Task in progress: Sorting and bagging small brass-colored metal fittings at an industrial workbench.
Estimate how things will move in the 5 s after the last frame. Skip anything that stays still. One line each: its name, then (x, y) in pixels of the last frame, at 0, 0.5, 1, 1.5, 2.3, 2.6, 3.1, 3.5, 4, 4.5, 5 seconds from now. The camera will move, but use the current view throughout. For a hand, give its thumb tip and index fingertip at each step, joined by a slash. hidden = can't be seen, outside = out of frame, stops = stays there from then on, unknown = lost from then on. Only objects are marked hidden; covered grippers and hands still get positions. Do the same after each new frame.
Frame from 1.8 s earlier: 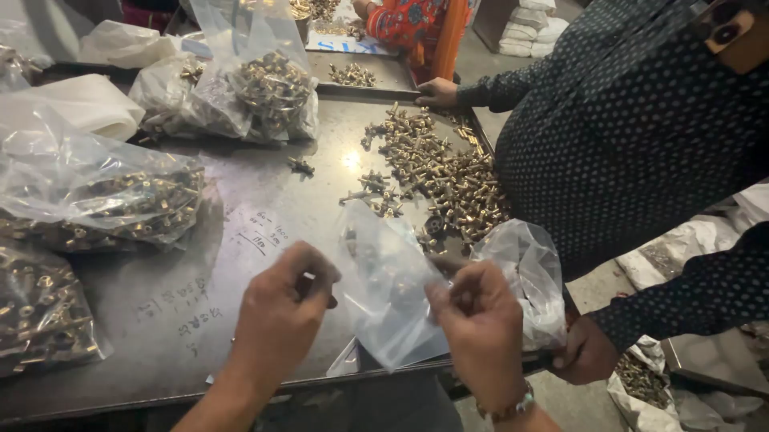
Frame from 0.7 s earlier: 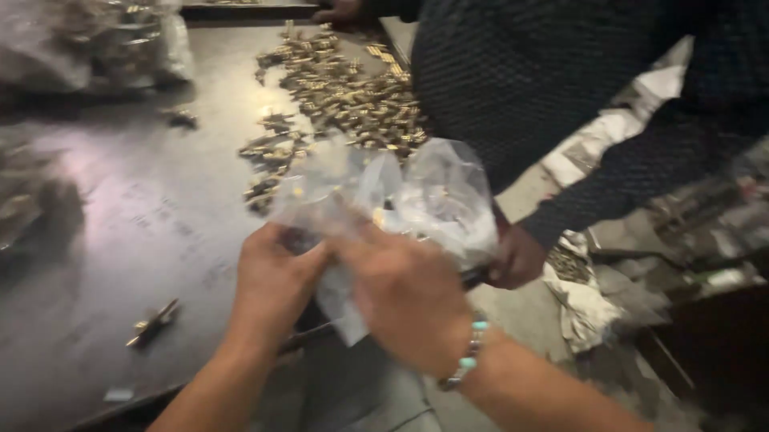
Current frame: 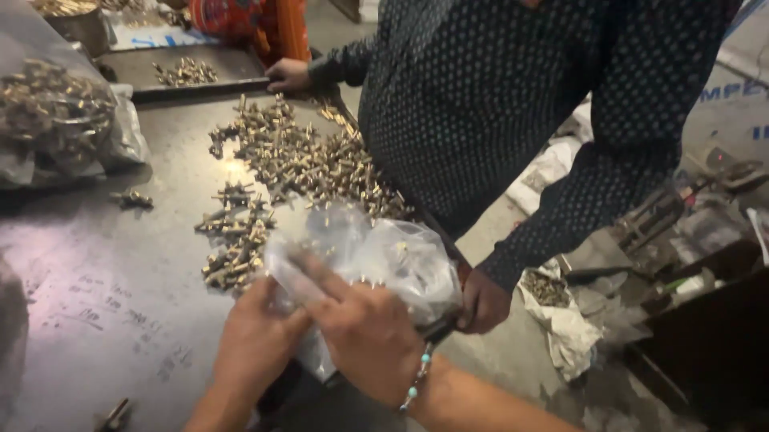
clear plastic bag: (315, 264) (379, 237) (375, 244) (374, 243) (372, 241) (372, 241) (370, 241) (371, 242) (373, 242) (362, 232) (255, 257)
handful of brass fittings: hidden (283, 238) (175, 323) (159, 336) (162, 322) (166, 320) (135, 323) (113, 323) (103, 320) (138, 302) (108, 297)
left hand: (310, 310)/(300, 276) (303, 253)/(291, 217) (167, 296)/(171, 265) (123, 387)/(122, 352) (128, 318)/(121, 288) (129, 305)/(109, 305) (153, 330)/(142, 306) (199, 381)/(185, 364) (97, 339)/(58, 293) (169, 300)/(143, 292) (20, 242)/(87, 244)
right hand: (323, 315)/(288, 273) (382, 255)/(399, 208) (378, 265)/(398, 221) (378, 265)/(394, 217) (377, 263)/(394, 216) (376, 263)/(394, 218) (378, 265)/(395, 220) (376, 268)/(394, 223) (378, 270)/(398, 225) (380, 251)/(396, 199) (239, 282)/(235, 200)

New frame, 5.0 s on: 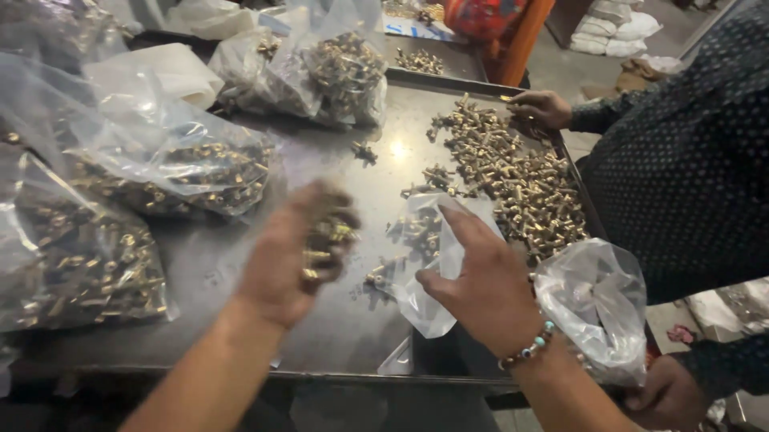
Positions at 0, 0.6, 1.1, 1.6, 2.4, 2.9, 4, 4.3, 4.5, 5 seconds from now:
clear plastic bag: (445, 258) (433, 246) (505, 231) (499, 275) (493, 286) (494, 288) (497, 283) stops
handful of brass fittings: (327, 244) (417, 240) hidden hidden hidden hidden hidden hidden hidden hidden
handful of brass fittings: hidden hidden hidden (401, 256) (348, 275) (344, 280) (324, 276) (325, 264) (322, 263) (311, 266)
left hand: (309, 185)/(338, 201) (435, 237)/(426, 232) (407, 225)/(402, 195) (405, 283)/(408, 257) (320, 257)/(320, 242) (343, 270)/(342, 235) (332, 272)/(335, 252) (347, 307)/(351, 294) (352, 300)/(352, 288) (375, 306)/(372, 292)
right hand: (423, 273)/(447, 206) (453, 261)/(458, 198) (541, 234)/(580, 182) (514, 315)/(544, 288) (504, 323)/(535, 290) (502, 324)/(534, 289) (505, 317)/(540, 285) (503, 316)/(540, 283) (501, 314)/(538, 283) (503, 318)/(535, 288)

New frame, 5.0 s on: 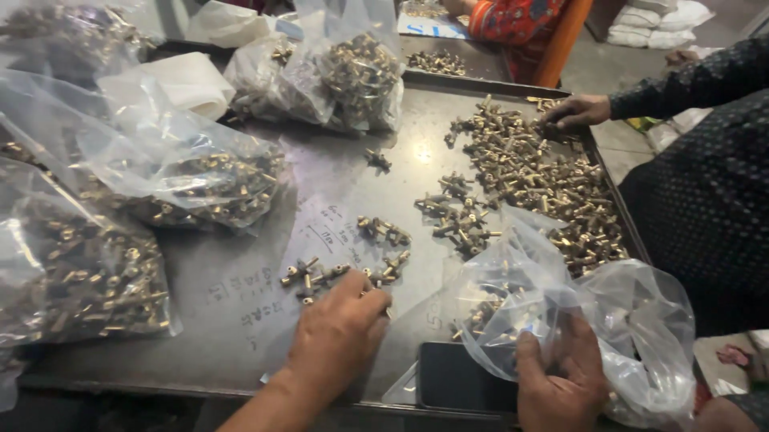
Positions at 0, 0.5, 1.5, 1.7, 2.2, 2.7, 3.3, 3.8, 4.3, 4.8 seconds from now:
clear plastic bag: (514, 294) (508, 294) (500, 264) (486, 253) (486, 244) (492, 231) (537, 267) (538, 304) (534, 302) (527, 301)
handful of brass fittings: (318, 280) (314, 278) (326, 262) (314, 272) (294, 266) (438, 264) hidden hidden hidden hidden
left hand: (386, 323)/(382, 308) (382, 326)/(373, 314) (342, 291)/(332, 271) (326, 288)/(317, 270) (291, 236)/(295, 232) (466, 214)/(467, 200) (405, 218)/(407, 193) (395, 246)/(403, 230) (404, 203)/(424, 195) (327, 227)/(333, 214)
right hand: (526, 337)/(562, 305) (521, 335)/(558, 296) (523, 290)/(558, 226) (501, 277)/(528, 209) (500, 272)/(529, 194) (496, 274)/(519, 187) (550, 293)/(603, 234) (543, 359)/(609, 314) (538, 363)/(603, 321) (531, 358)/(586, 319)

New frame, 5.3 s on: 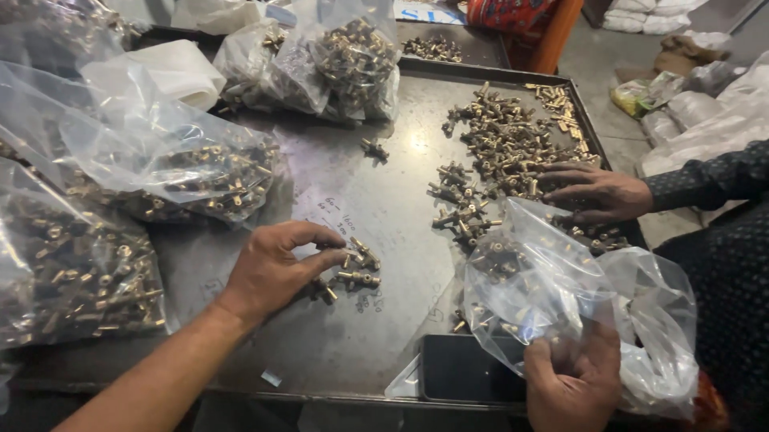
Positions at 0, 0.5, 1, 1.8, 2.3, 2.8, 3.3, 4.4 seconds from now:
clear plastic bag: (535, 288) (540, 278) (568, 228) (585, 203) (565, 273) (557, 274) (553, 273) (562, 278)
handful of brass fittings: (346, 269) (373, 262) (571, 206) hidden hidden hidden hidden hidden
handful of brass fittings: hidden hidden hidden hidden (469, 192) (394, 216) (354, 263) (373, 250)
left hand: (339, 257)/(341, 242) (382, 277)/(376, 262) (576, 200)/(589, 197) (587, 211)/(524, 213) (485, 194)/(485, 154) (412, 232)/(409, 213) (343, 286)/(342, 237) (398, 292)/(395, 272)
right hand: (537, 342)/(598, 301) (548, 328)/(599, 281) (524, 281)/(567, 186) (604, 226)/(605, 156) (559, 332)/(630, 289) (555, 335)/(615, 294) (552, 332)/(608, 287) (555, 330)/(612, 287)

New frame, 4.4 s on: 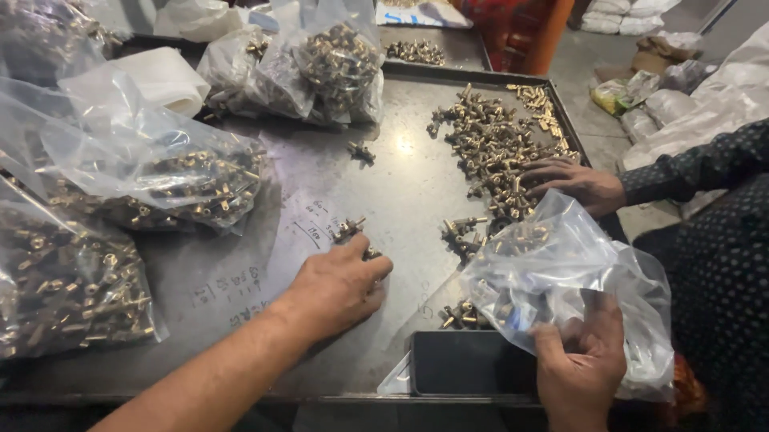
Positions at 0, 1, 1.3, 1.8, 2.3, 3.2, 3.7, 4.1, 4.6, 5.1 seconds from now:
clear plastic bag: (543, 274) (526, 237) (528, 227) (531, 211) (541, 260) (549, 257) (661, 115) (627, 176) (601, 199) (565, 210)
handful of brass fittings: (358, 254) (355, 240) (362, 288) (514, 215) hidden hidden hidden hidden hidden hidden
handful of brass fittings: hidden hidden hidden hidden hidden (474, 232) (474, 232) (474, 232) (468, 250) (349, 265)
left hand: (384, 295)/(381, 275) (381, 244)/(372, 244) (389, 308)/(371, 272) (539, 239)/(540, 201) (467, 169)/(465, 160) (388, 228)/(390, 206) (372, 247)/(371, 234) (429, 270)/(425, 223) (502, 290)/(501, 277) (297, 221)/(297, 208)
right hand: (538, 325)/(591, 281) (543, 272)/(572, 193) (546, 271)/(572, 192) (531, 263)/(565, 178) (551, 314)/(600, 272) (573, 304)/(625, 255) (725, 92)/(763, 33) (646, 186)/(693, 134) (617, 217)/(658, 172) (563, 241)/(602, 194)

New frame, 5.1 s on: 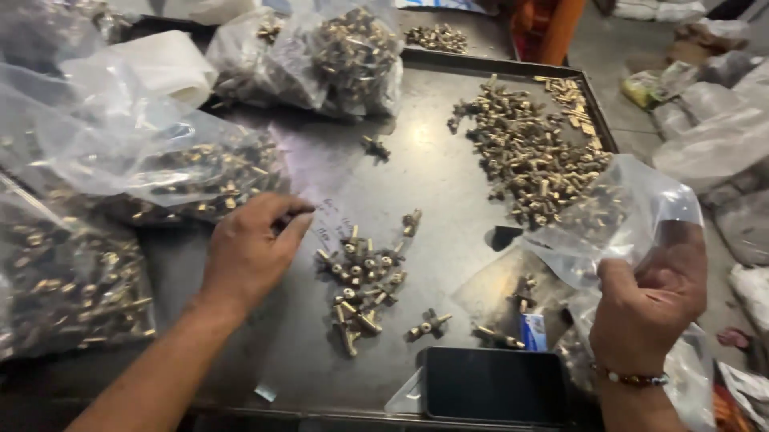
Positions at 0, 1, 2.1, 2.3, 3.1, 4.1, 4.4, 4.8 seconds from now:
clear plastic bag: (613, 222) (593, 220) (587, 220) (588, 223) (593, 221) (710, 170) (528, 218) (521, 227)
handful of brass fittings: (367, 270) (365, 263) (369, 264) (369, 273) (379, 255) (369, 222) (376, 230) (514, 213)
left hand: (313, 221)/(314, 207) (334, 257)/(331, 256) (350, 233)/(343, 221) (306, 204)/(311, 198) (409, 270)/(380, 218) (344, 183)/(375, 183) (369, 182)/(380, 163) (544, 204)/(544, 213)
right hand: (607, 257)/(659, 207) (582, 263)/(628, 209) (572, 267)/(614, 219) (570, 267)/(617, 216) (570, 263)/(614, 214) (738, 156)/(765, 95) (555, 213)/(569, 124) (545, 260)/(540, 160)

